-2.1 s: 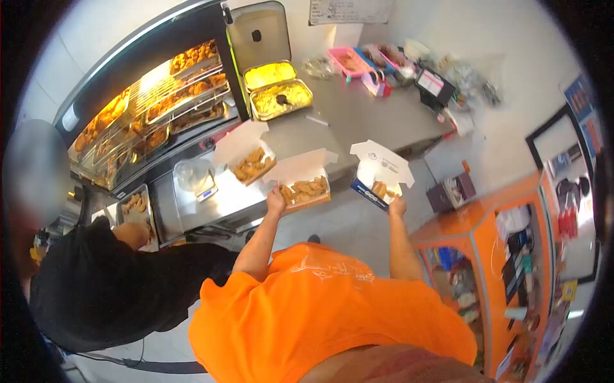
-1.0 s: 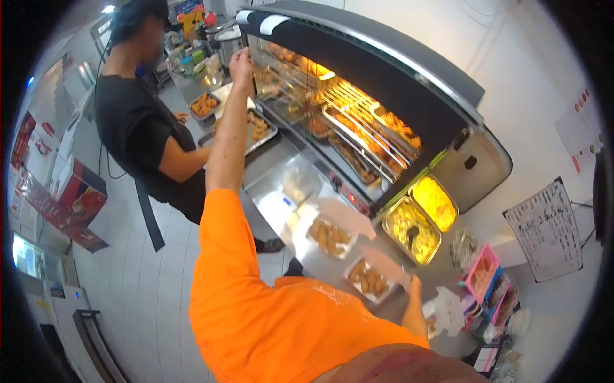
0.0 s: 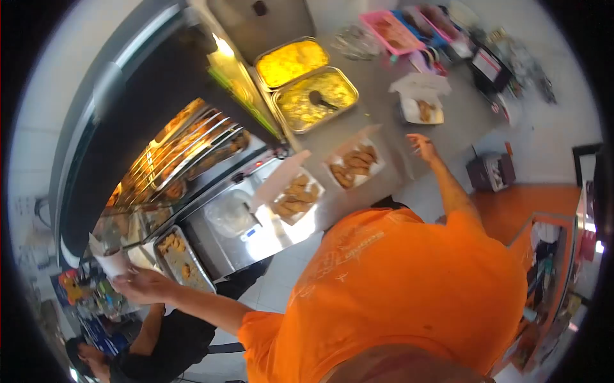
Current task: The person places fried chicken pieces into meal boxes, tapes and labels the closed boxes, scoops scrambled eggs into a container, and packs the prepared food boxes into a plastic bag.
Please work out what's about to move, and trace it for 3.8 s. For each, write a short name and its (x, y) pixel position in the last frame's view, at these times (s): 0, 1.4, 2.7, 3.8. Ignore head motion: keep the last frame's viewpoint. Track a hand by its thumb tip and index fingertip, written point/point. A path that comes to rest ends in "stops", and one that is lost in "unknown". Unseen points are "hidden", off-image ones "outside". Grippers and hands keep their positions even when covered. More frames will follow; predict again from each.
white and yellow fried chicken box: (354, 164) (354, 164) (364, 158) (366, 156)
white order slip: (110, 259) (405, 143) (397, 132) (397, 132)
left hand: (129, 266)/(122, 268) (413, 155)/(406, 146) (349, 169)/(345, 167) (363, 179)/(374, 161)
right hand: (417, 137)/(409, 137) (419, 150)/(412, 145) (383, 137)/(379, 139) (392, 157)/(384, 154)

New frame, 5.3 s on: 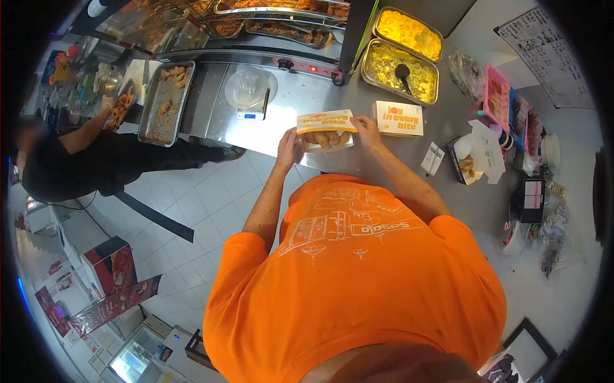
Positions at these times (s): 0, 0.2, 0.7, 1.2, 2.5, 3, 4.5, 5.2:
white and yellow fried chicken box: (398, 119) (398, 119) (398, 119) (398, 119) (398, 119) (398, 119) (414, 121) (472, 143)
white and yellow fried chicken box: (326, 132) (330, 137) (330, 138) (336, 138) (448, 173) (492, 156) (427, 199) (427, 199)
left hand: (293, 130)/(300, 129) (298, 132)/(308, 135) (309, 147)/(303, 121) (329, 162)/(337, 143) (446, 195)/(454, 168) (486, 180)/(501, 157) (417, 140)/(417, 117) (472, 173)/(484, 146)
right hand: (351, 119)/(351, 119) (356, 121)/(355, 119) (354, 138)/(357, 117) (361, 153)/(355, 146) (501, 166)/(500, 165) (515, 177)/(512, 177) (499, 167)/(496, 168) (490, 164)/(482, 164)

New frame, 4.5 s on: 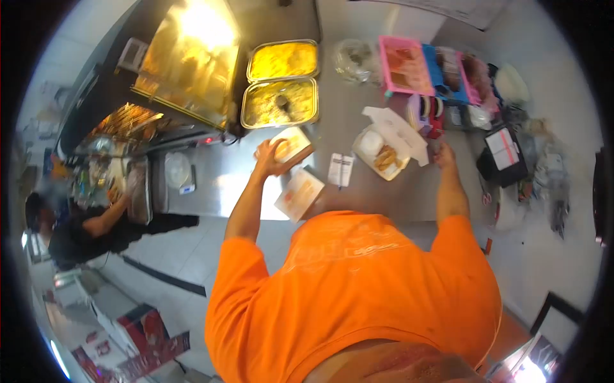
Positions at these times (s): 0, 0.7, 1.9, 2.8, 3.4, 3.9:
white and yellow fried chicken box: (291, 146) (312, 147) (315, 196) (320, 189) stops
white order slip: (340, 169) (340, 169) (336, 152) (320, 186) (318, 187) (316, 189)
left hand: (293, 164)/(287, 142) (320, 178)/(311, 145) (324, 200)/(311, 197) (327, 200)/(318, 184) (320, 200)/(314, 186) (314, 202)/(309, 188)
right hand: (440, 139)/(439, 141) (341, 157)/(338, 161) (339, 157)/(342, 151) (441, 123)/(440, 127) (446, 134)/(445, 134) (313, 173)/(327, 170)

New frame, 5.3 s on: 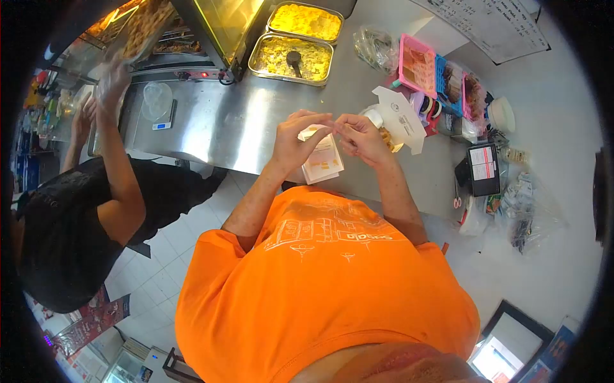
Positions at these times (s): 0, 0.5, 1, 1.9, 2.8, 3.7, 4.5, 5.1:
white and yellow fried chicken box: (320, 154) (320, 154) (320, 154) (371, 174) (457, 181) (451, 178) stops
white and yellow fried chicken box: (324, 177) (324, 177) (324, 177) (358, 204) (439, 193) (433, 183) stops
orange and navy meal box: (392, 124) (392, 124) (392, 124) (392, 124) (383, 141) (380, 160) stops
white order slip: (321, 148) (321, 148) (313, 147) (374, 179) (464, 174) (456, 175) (456, 175) hidden
left hand: (329, 130)/(329, 120) (311, 121)/(316, 116) (324, 167)/(319, 149) (367, 190)/(371, 173) (393, 177)/(394, 170) (367, 171)/(364, 169) (367, 202)/(363, 199) (255, 90)/(246, 88)
right hand: (338, 124)/(334, 132) (329, 121)/(328, 128) (311, 131)/(325, 127) (383, 197)/(390, 177) (469, 174)/(482, 167) (442, 93)/(444, 94) (471, 149)/(474, 144) (477, 149)/(469, 148)

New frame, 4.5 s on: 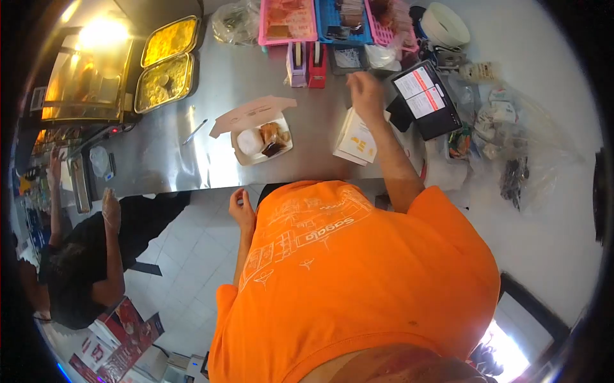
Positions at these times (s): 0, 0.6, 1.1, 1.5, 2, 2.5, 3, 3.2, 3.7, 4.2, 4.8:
white order slip: hidden hidden hidden hidden (161, 153) (158, 160) (163, 160) (164, 159) (171, 157) stops
pen: (195, 131) (195, 131) (195, 131) (195, 131) (200, 139) (183, 161) (187, 154) (180, 158) (176, 162) stops
left hand: (245, 192)/(243, 190) (93, 162)/(91, 162) (26, 172)/(21, 174) (25, 172)/(25, 179) (178, 173)/(176, 167) (165, 170)/(155, 158) (167, 174)/(157, 158) (167, 173)/(158, 156) (168, 168)/(159, 158) (188, 143)/(183, 132) (191, 145)/(187, 136)
right hand: (351, 80)/(353, 72) (336, 79)/(331, 82) (211, 83)/(219, 84) (156, 106)/(161, 102) (195, 141)/(195, 138) (172, 166)/(173, 161) (173, 160)/(174, 155) (168, 166)/(166, 159) (231, 23)/(233, 20) (225, 20)/(229, 20) (175, 96)/(182, 97)

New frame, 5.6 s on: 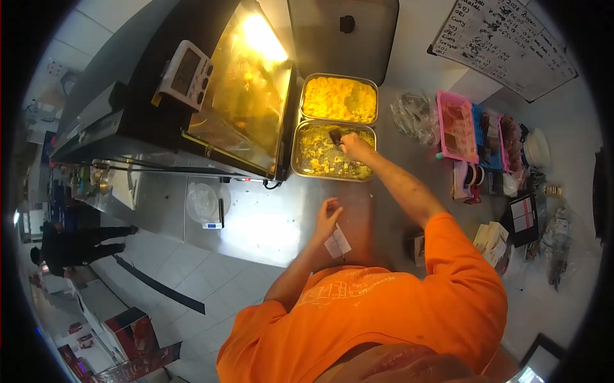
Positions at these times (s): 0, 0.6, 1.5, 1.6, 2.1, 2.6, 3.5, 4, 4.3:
orange and navy meal box: (419, 249) (419, 249) (419, 249) (419, 249) (419, 249) (419, 249) (430, 241) (427, 243) (424, 243)
black serving scoop: (337, 138) (344, 88) (360, 107) (363, 104) (432, 225) (447, 240) (319, 150) stops
portion of scrambled eggs: hidden hidden (354, 107) (358, 103) (440, 228) (440, 244) hidden hidden hidden
left hand: (341, 209)/(335, 199) (339, 172)/(332, 173) (336, 178)/(328, 175) (329, 183)/(322, 179) (329, 224)/(326, 218) (371, 233)/(370, 222) (366, 260)/(365, 250) (432, 250)/(425, 240) (425, 249)/(419, 245)
right hand: (342, 147)/(344, 144) (353, 93)/(353, 92) (361, 108)/(364, 112) (365, 106)/(367, 113) (444, 247)/(435, 246) (442, 259)/(447, 256) (447, 250)/(450, 235) (454, 254)/(457, 244) (460, 246)/(453, 245)

